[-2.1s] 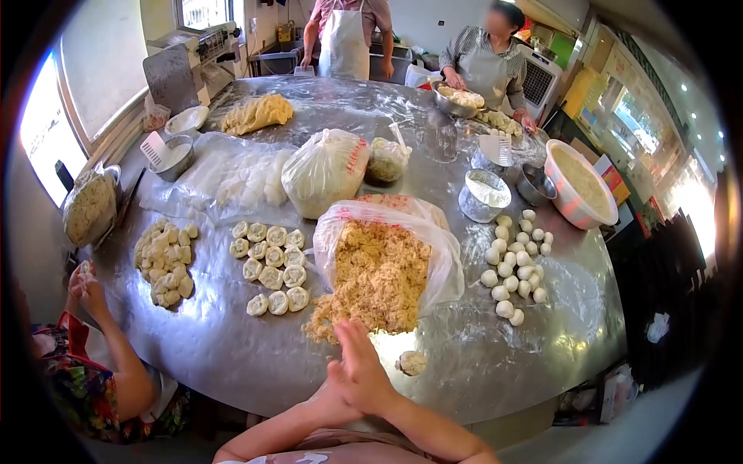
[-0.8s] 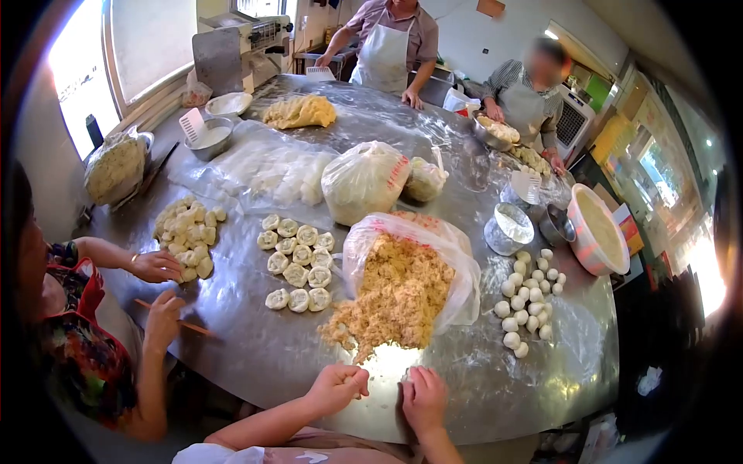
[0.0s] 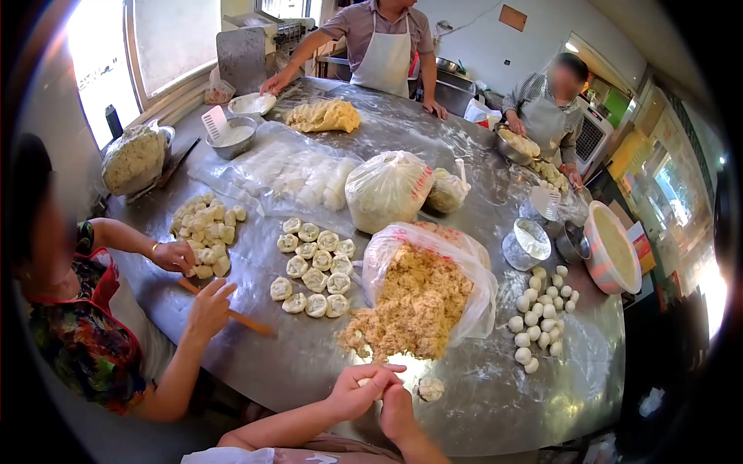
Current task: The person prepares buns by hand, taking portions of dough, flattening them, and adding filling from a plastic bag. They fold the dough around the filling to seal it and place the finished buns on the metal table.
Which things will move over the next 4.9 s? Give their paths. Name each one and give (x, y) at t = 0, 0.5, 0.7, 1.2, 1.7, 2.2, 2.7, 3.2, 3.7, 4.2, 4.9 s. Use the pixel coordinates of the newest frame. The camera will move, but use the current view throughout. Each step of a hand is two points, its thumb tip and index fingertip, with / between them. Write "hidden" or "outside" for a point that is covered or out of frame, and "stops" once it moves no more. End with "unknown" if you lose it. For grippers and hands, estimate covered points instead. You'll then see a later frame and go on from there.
white dough bun: (365, 383) (365, 377) (378, 384) (374, 387) (382, 392) (568, 320) hidden hidden hidden hidden hidden
filled dough bun: (281, 289) (281, 289) (281, 289) (281, 289) (281, 289) (281, 289) (285, 288) (273, 311) (333, 360) (358, 364) (359, 362)
left hand: (386, 375)/(398, 383) (383, 371)/(395, 380) (391, 377)/(402, 383) (389, 381)/(399, 379) (386, 374)/(397, 374) (300, 329)/(306, 322) (285, 292)/(268, 284) (278, 312)/(270, 299) (336, 351)/(350, 350) (359, 355)/(370, 352) (359, 355)/(371, 350)
right hand: (389, 385)/(374, 373) (387, 387)/(380, 368) (403, 381)/(372, 380) (396, 388)/(372, 376) (395, 384)/(380, 376) (576, 341)/(559, 330) (426, 369)/(434, 358) (375, 371)/(383, 355) (381, 365)/(386, 352) (392, 364)/(390, 355) (402, 359)/(405, 352)

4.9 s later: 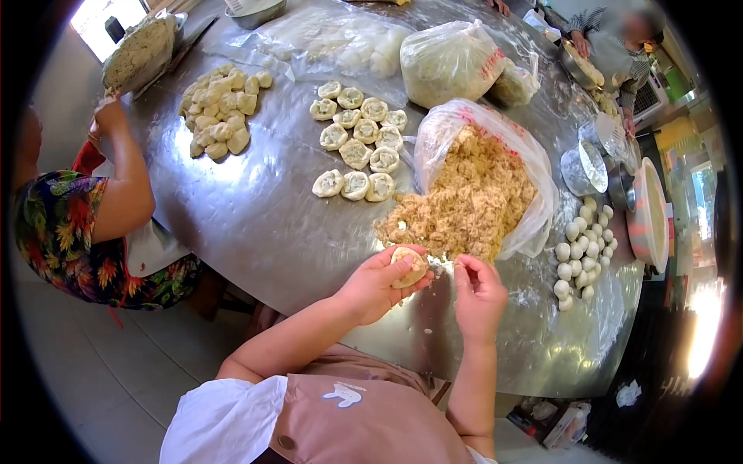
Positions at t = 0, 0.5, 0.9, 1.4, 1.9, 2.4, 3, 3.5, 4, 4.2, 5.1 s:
filled dough bun: (407, 266) (408, 262) (428, 282) (436, 297) (462, 278) hidden hidden hidden (439, 296) (436, 303) (398, 303)
left hand: (408, 256)/(422, 251) (415, 264)/(425, 254) (433, 275)/(448, 272) (448, 284)/(462, 269) (453, 288)/(464, 261) (461, 346)/(465, 253) (454, 368)/(471, 298) (431, 355)/(454, 305) (440, 312)/(440, 296) (437, 307)/(439, 296) (391, 235)/(387, 284)
right hand: (458, 268)/(462, 259) (421, 282)/(428, 267) (404, 304)/(443, 259) (452, 295)/(445, 272) (503, 270)/(479, 242) (460, 276)/(440, 281) (449, 266)/(471, 240) (440, 284)/(461, 250) (431, 299)/(447, 279) (430, 307)/(439, 296) (476, 311)/(496, 286)

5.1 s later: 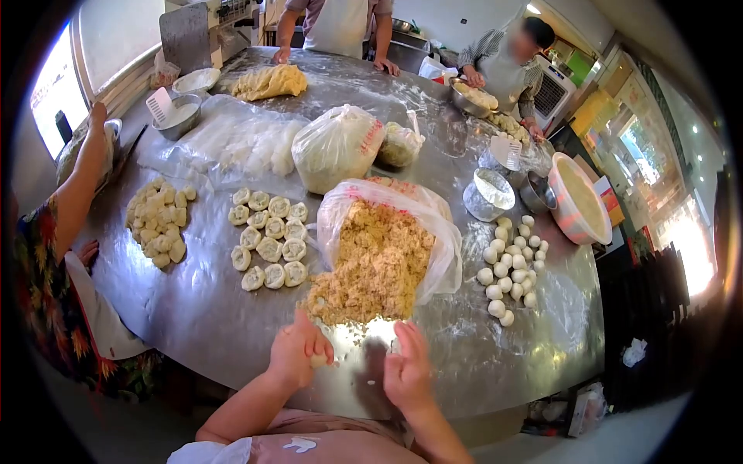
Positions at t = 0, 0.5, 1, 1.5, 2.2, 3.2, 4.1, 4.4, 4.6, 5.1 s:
filled dough bun: (317, 360) (331, 346) (322, 335) (523, 266) hidden hidden hidden hidden hidden hidden
filled dough bun: (253, 278) (253, 278) (253, 278) (253, 278) (251, 293) (260, 337) (305, 348) (324, 344) (337, 339) (336, 338)
left hand: (298, 309)/(306, 348) (329, 327)/(359, 332) (335, 327)/(358, 332) (243, 283)/(224, 272) (258, 296)/(245, 284) (251, 327)/(266, 317) (308, 342)/(319, 329) (320, 332)/(335, 326) (325, 320)/(344, 315) (341, 333)/(348, 325)
right hand: (388, 353)/(400, 329) (351, 338)/(330, 333) (336, 342)/(331, 337) (540, 274)/(519, 266) (326, 390)/(339, 351) (299, 296)/(308, 281) (354, 329)/(358, 319) (364, 323)/(365, 316) (346, 336)/(347, 326) (348, 342)/(347, 333)

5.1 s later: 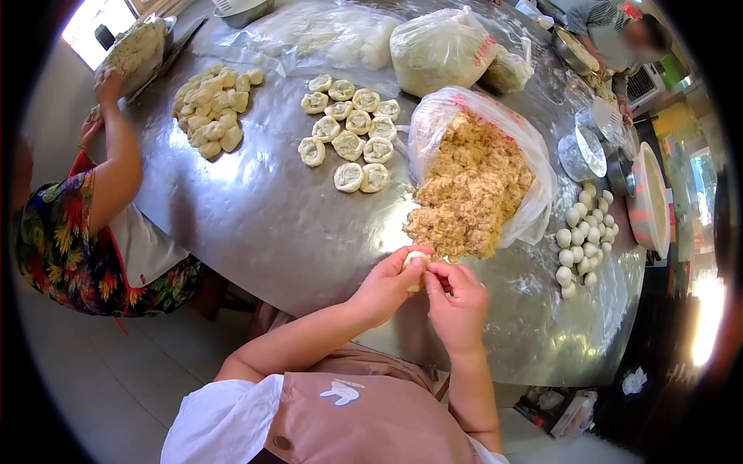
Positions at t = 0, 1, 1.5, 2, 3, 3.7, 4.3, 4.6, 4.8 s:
filled dough bun: (414, 267) (430, 275) (440, 280) hidden hidden (408, 306) (413, 266) (402, 278) (428, 285)
left hand: (422, 262)/(429, 253) (428, 277)/(442, 261) (429, 281)/(445, 259) (432, 308)/(423, 236) (424, 306)/(439, 281) (434, 307)/(432, 302) (365, 220)/(431, 231) (427, 252)/(435, 278) (428, 260)/(444, 255)
right hand: (430, 275)/(433, 264) (430, 276)/(426, 262) (476, 264)/(461, 229) (426, 270)/(429, 253) (417, 289)/(441, 250) (495, 291)/(498, 283) (412, 282)/(429, 254) (421, 285)/(410, 269) (440, 285)/(425, 274)

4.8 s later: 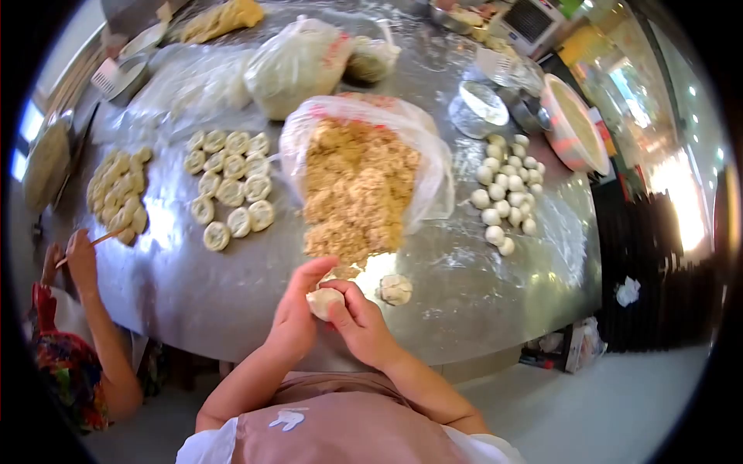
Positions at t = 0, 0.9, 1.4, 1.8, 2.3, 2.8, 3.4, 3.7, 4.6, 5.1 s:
filled dough bun: (216, 235) (223, 247) (255, 287) (289, 299) (315, 284) (306, 283) (304, 287) (310, 292) (318, 291) hidden
left hand: (307, 282)/(328, 270) (227, 243)/(214, 243) (250, 278)/(262, 265) (291, 288)/(302, 279) (309, 277)/(319, 265) (314, 281)/(318, 265) (302, 280)/(311, 264) (311, 281)/(325, 269) (324, 294)/(330, 269) (320, 312)/(336, 273)
right hand: (333, 300)/(323, 291) (359, 292)/(368, 266) (342, 276)/(354, 250) (345, 285)/(349, 264) (326, 293)/(325, 279) (317, 290)/(318, 275) (342, 271)/(343, 254) (297, 318)/(313, 264) (332, 279)/(318, 268) (318, 288)/(305, 275)

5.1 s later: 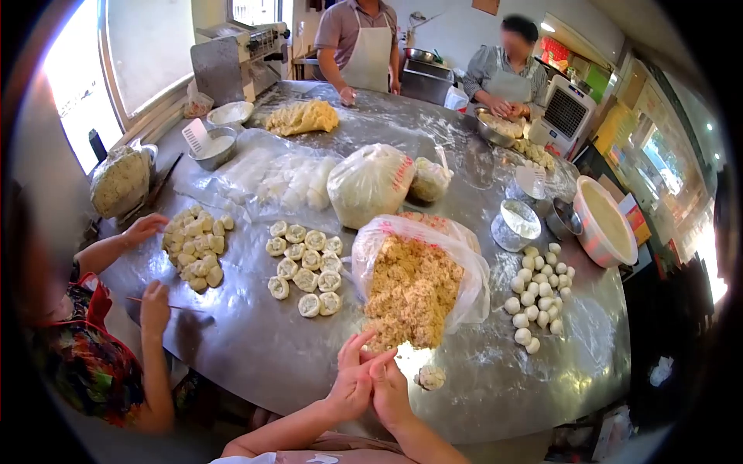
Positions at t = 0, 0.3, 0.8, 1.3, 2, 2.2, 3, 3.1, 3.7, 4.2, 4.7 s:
filled dough bun: hidden hidden hidden hidden (372, 388) (375, 411) (360, 367) (364, 364) (495, 315) hidden hidden
filled dough bun: hidden hidden (284, 309) (284, 309) (284, 309) (284, 309) (284, 309) (284, 309) (284, 309) (290, 314) (320, 350)
left hand: (377, 375)/(391, 352) (374, 381)/(358, 337) (401, 423)/(398, 374) (399, 411)/(401, 368) (376, 395)/(374, 388) (385, 416)/(372, 418) (333, 339)/(367, 349) (324, 341)/(365, 337) (294, 318)/(281, 302) (295, 312)/(285, 308) (318, 341)/(328, 335)
right hand: (375, 362)/(363, 353) (374, 363)/(375, 351) (378, 352)/(390, 325) (357, 376)/(376, 339) (365, 393)/(371, 382) (394, 383)/(397, 382) (359, 381)/(370, 359) (365, 375)/(370, 360) (513, 324)/(489, 318) (393, 372)/(402, 351) (369, 365)/(374, 352)

